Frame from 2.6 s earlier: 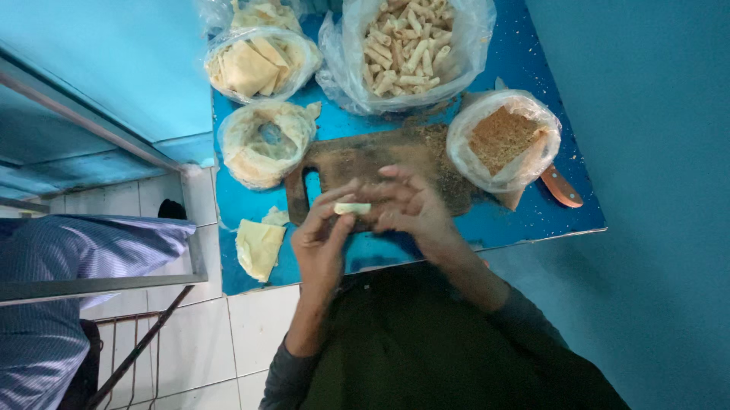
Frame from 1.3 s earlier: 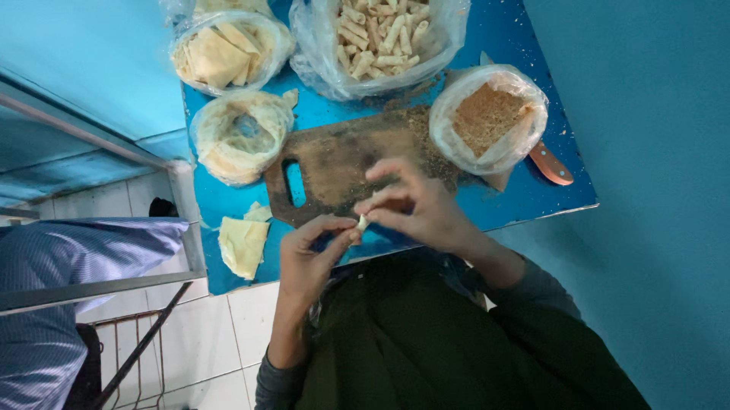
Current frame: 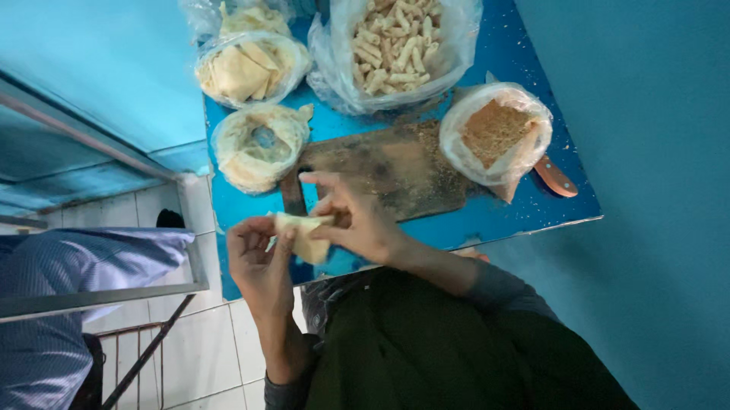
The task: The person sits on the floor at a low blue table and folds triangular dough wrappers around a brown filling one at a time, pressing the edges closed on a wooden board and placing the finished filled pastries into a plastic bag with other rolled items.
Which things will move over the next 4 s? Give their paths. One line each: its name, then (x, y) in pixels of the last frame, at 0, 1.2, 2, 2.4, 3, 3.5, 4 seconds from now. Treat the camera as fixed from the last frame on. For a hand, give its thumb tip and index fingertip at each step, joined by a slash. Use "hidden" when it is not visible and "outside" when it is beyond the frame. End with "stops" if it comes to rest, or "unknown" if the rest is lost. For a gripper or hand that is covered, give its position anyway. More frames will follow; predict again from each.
stack of pale dough wrappers: (303, 236) (353, 219) (358, 217) (344, 225) (303, 229) (350, 229) (319, 235)
torn pale dough wrapper: hidden hidden hidden (366, 206) (350, 176) stops
left hand: (288, 232)/(261, 220) (330, 219)/(344, 213) (348, 227)/(352, 213) (337, 227)/(344, 221) (290, 241)/(298, 227) (338, 238)/(338, 236) (297, 242)/(297, 238)
right hand: (313, 236)/(303, 181) (366, 195)/(359, 158) (370, 214)/(368, 182) (381, 209)/(377, 181) (374, 196)/(359, 184) (374, 215)/(376, 197) (408, 183)/(407, 168)

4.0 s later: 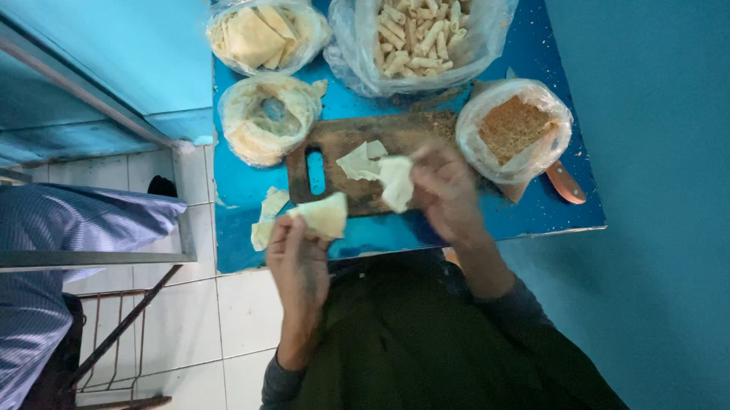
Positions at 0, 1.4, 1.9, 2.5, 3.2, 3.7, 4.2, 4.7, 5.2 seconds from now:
stack of pale dough wrappers: (321, 216) (268, 216) stops
pale dough wrapper: (396, 182) (369, 181) (373, 181) (372, 185) (381, 187) stops
left hand: (296, 222)/(296, 218) (250, 221)/(243, 189) (348, 181)/(345, 166) (352, 188)/(341, 173) (364, 181)/(349, 175) (367, 180)/(354, 176) (367, 181)/(354, 180) (360, 183)/(350, 171) (361, 188)/(355, 176)
right hand: (415, 174)/(416, 158) (393, 203)/(389, 188) (385, 205)/(385, 188) (384, 209)/(387, 194) (364, 149)/(355, 137) (315, 111)/(314, 106) (316, 118)/(318, 119) (351, 131)/(337, 130) (389, 175)/(366, 160)

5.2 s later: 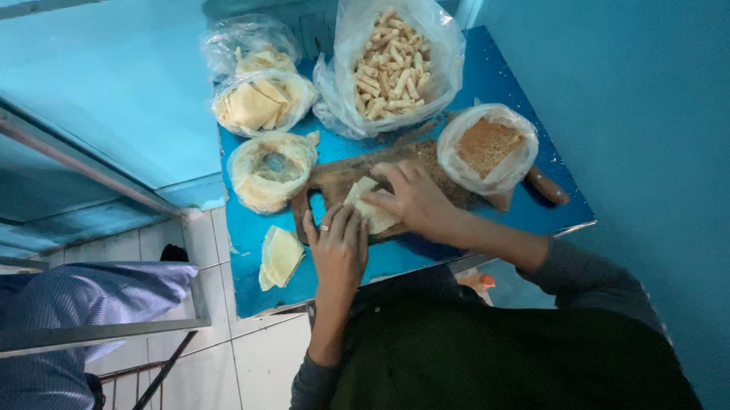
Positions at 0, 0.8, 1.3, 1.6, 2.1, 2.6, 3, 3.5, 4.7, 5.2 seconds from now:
pale dough wrapper: (376, 213) (376, 213) (376, 213) (376, 213) (376, 213) (375, 210) (377, 210) (377, 208) (365, 204) (370, 209)
left hand: (363, 222)/(356, 212) (360, 225)/(352, 218) (350, 226)/(339, 223) (334, 240)/(325, 234) (351, 235)/(343, 229) (355, 235)/(352, 230) (355, 234)/(355, 228) (364, 231)/(360, 219) (360, 226)/(355, 224) (358, 239)/(354, 232)
right hand: (387, 205)/(363, 195) (394, 189)/(375, 168) (469, 162)/(460, 141) (465, 167)/(455, 147) (406, 190)/(415, 170) (390, 223)/(379, 202) (396, 221)/(392, 192) (389, 221)/(392, 190) (370, 214)/(373, 201) (373, 230)/(373, 218)

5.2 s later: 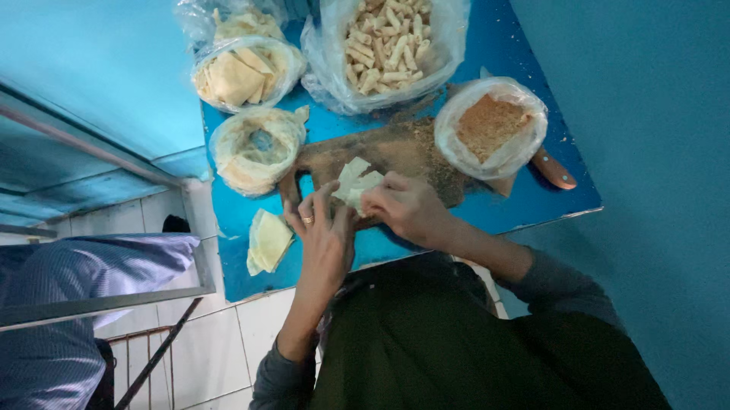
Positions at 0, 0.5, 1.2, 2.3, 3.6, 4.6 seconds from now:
torn pale dough wrapper: (354, 172) (354, 172) (354, 172) (354, 172) (354, 172) (332, 206)
pale dough wrapper: (360, 194) (364, 191) (360, 199) (349, 197) (361, 199) (394, 146)
left hand: (352, 219)/(347, 212) (353, 210)/(341, 207) (355, 224)/(353, 216) (328, 190)/(318, 183) (354, 211)/(342, 189) (306, 215)/(299, 201)
right hand: (368, 211)/(366, 199) (367, 220)/(366, 209) (371, 216)/(369, 202) (362, 204)/(349, 192) (372, 188)/(364, 169) (349, 223)/(329, 208)

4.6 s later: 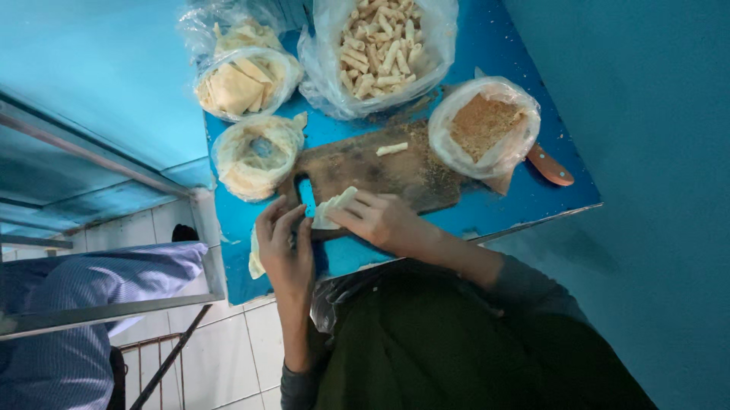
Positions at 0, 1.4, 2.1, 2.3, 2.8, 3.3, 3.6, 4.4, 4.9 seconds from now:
torn pale dough wrapper: (333, 210) (355, 220) (351, 219) (364, 198) (350, 196) (349, 198) (350, 203) (356, 210) (370, 217)
left hand: (308, 219)/(301, 206) (328, 191)/(353, 214) (336, 204)/(340, 196) (345, 207)/(345, 191) (298, 219)/(294, 211) (323, 209)/(312, 200) (342, 202)/(345, 201) (331, 215)/(320, 197) (332, 223)/(320, 202)
right hand: (350, 226)/(329, 211) (359, 204)/(341, 167) (364, 204)/(354, 168) (376, 191)/(368, 155) (394, 175)/(387, 153) (355, 190)/(346, 174) (364, 196)/(359, 177) (373, 202)/(369, 165) (374, 201)/(366, 173)

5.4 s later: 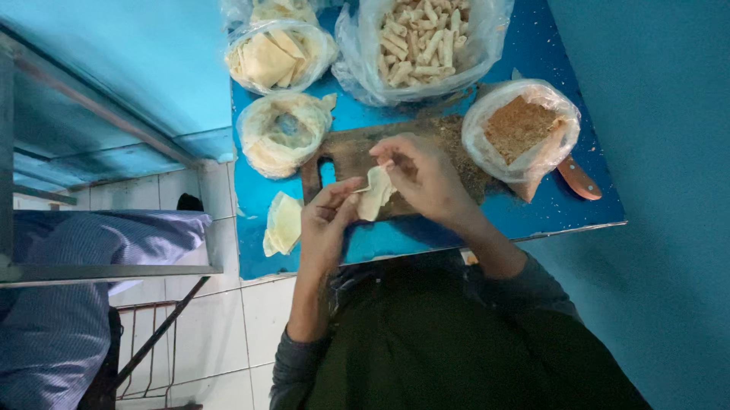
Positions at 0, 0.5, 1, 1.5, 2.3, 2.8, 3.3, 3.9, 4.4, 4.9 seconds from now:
left hand: (356, 198)/(359, 182) (348, 187)/(340, 165) (361, 223)/(364, 202) (370, 219)/(362, 201) (384, 224)/(365, 210) (388, 226)/(366, 207) (378, 216)/(353, 199) (365, 211)/(350, 201) (346, 213)/(351, 190) (351, 211)/(351, 191)
right hand: (386, 166)/(375, 151) (385, 187)/(385, 158) (378, 187)/(368, 166) (375, 204)/(357, 172) (377, 183)/(354, 162) (374, 171)/(357, 157) (387, 167)/(374, 153) (351, 143)/(318, 130) (323, 138)/(316, 144) (393, 175)/(362, 171)

